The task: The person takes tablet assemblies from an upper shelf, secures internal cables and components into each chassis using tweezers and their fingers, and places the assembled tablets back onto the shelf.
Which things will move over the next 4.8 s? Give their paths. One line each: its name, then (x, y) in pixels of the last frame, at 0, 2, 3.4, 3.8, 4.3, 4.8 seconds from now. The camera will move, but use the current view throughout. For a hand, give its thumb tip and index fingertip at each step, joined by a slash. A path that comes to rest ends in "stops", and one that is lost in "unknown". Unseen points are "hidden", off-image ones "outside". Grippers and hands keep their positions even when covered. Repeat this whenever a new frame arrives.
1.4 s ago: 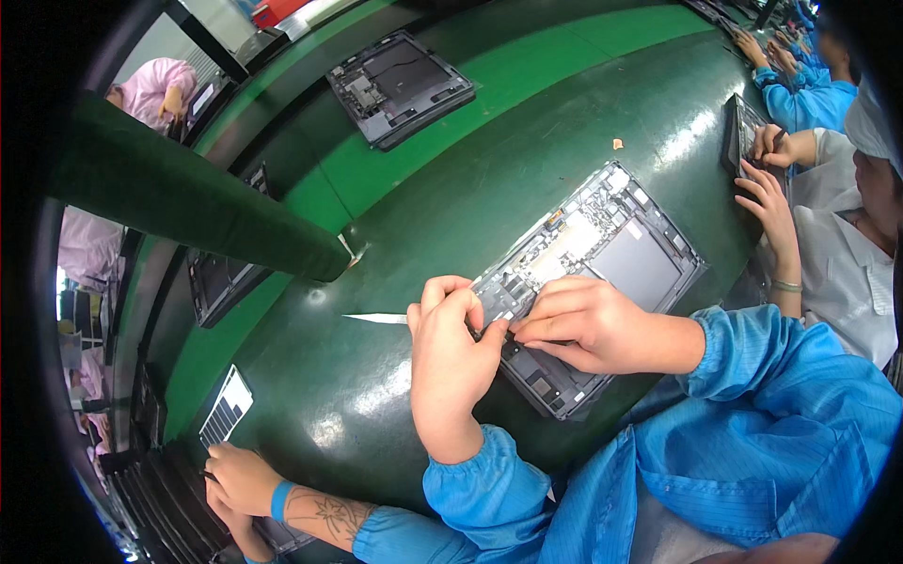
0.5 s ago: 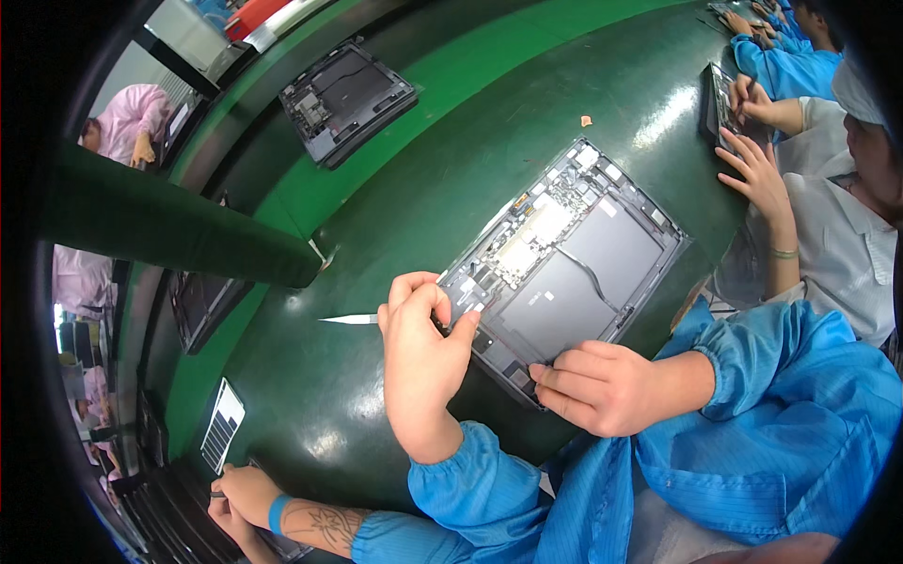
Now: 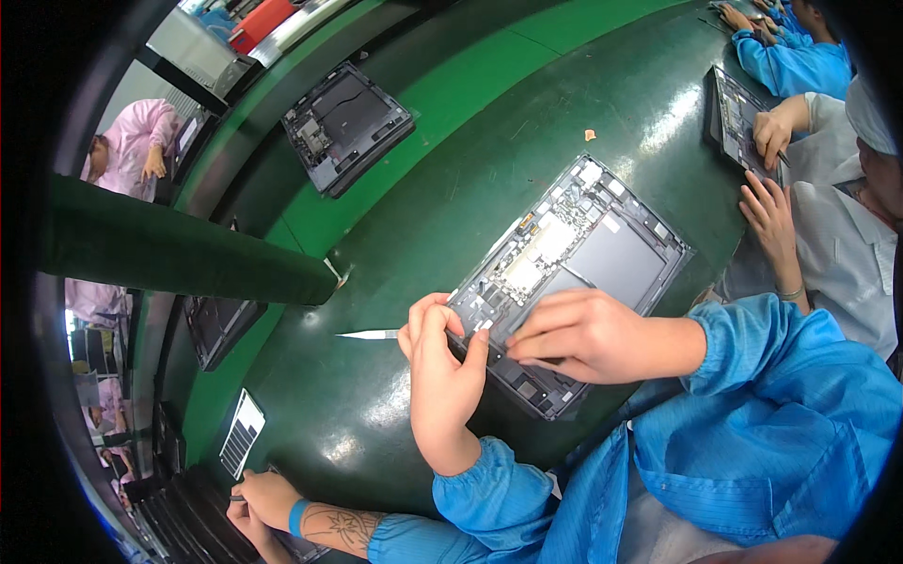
open tablet chassis with exposed board: (567, 285) (548, 23) hidden hidden hidden hidden
left hand: (480, 334)/(456, 335) (513, 234)/(383, 220) (585, 107)/(551, 98) (605, 112)/(567, 97) unknown
right hand: (541, 369)/(522, 357) (559, 62)/(548, 69) unknown

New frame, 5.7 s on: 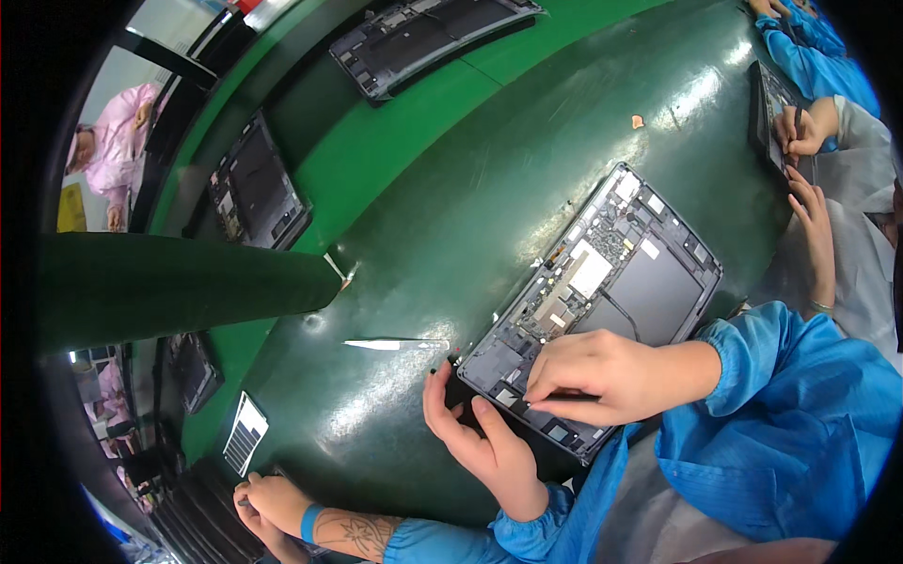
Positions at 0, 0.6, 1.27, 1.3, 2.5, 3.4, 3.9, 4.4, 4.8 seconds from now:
open tablet chassis with exposed board: (593, 310) (569, 301) (569, 286) (571, 284) (547, 308) (540, 321) (555, 300) (555, 296) (565, 282)
left hand: (480, 396)/(439, 372) (499, 375)/(444, 357) (509, 356)/(448, 344) (510, 355)/(449, 343) (488, 362)/(426, 354) (489, 368)/(422, 362) (504, 352)/(434, 348) (502, 348)/(434, 346) (510, 337)/(441, 336)
right hand: (541, 413)/(541, 401) (525, 388)/(530, 375) (542, 345)/(546, 332) (543, 341)/(548, 329) (510, 355)/(516, 335) (501, 358)/(502, 348) (528, 355)/(528, 341) (529, 354)/(527, 340) (528, 346)/(529, 328)

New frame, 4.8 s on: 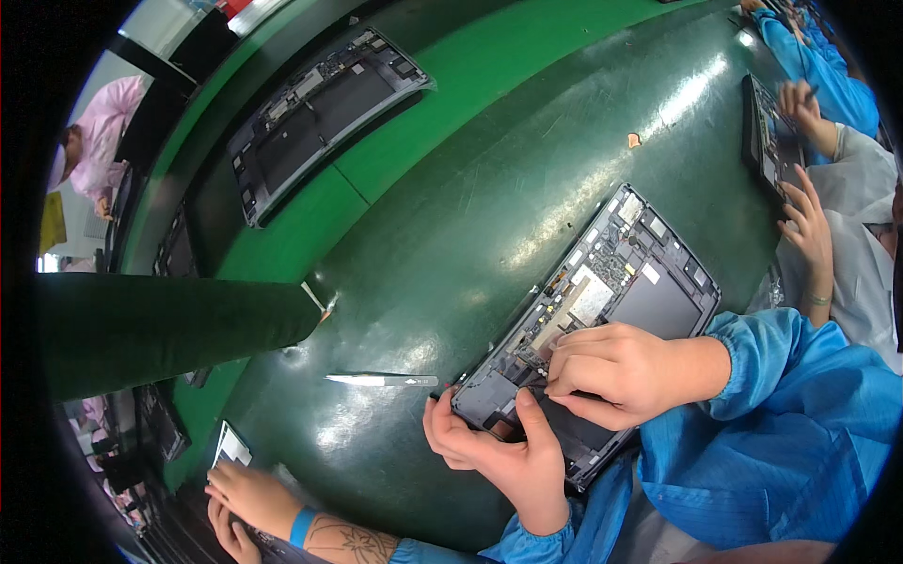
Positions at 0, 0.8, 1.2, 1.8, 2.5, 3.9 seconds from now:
open tablet chassis with exposed board: (590, 333) (601, 314) (600, 314) (607, 318) (623, 329) (631, 324)
left hand: (524, 392)/(444, 391) (533, 378)/(458, 379) (532, 370)/(455, 376) (533, 375)/(457, 378) (528, 424)/(464, 386) (558, 402)/(566, 431)
right hand: (549, 407)/(553, 390) (572, 392)/(575, 372) (579, 379)/(580, 363) (583, 364)/(592, 351) (596, 429)/(590, 411) (606, 399)/(606, 386)

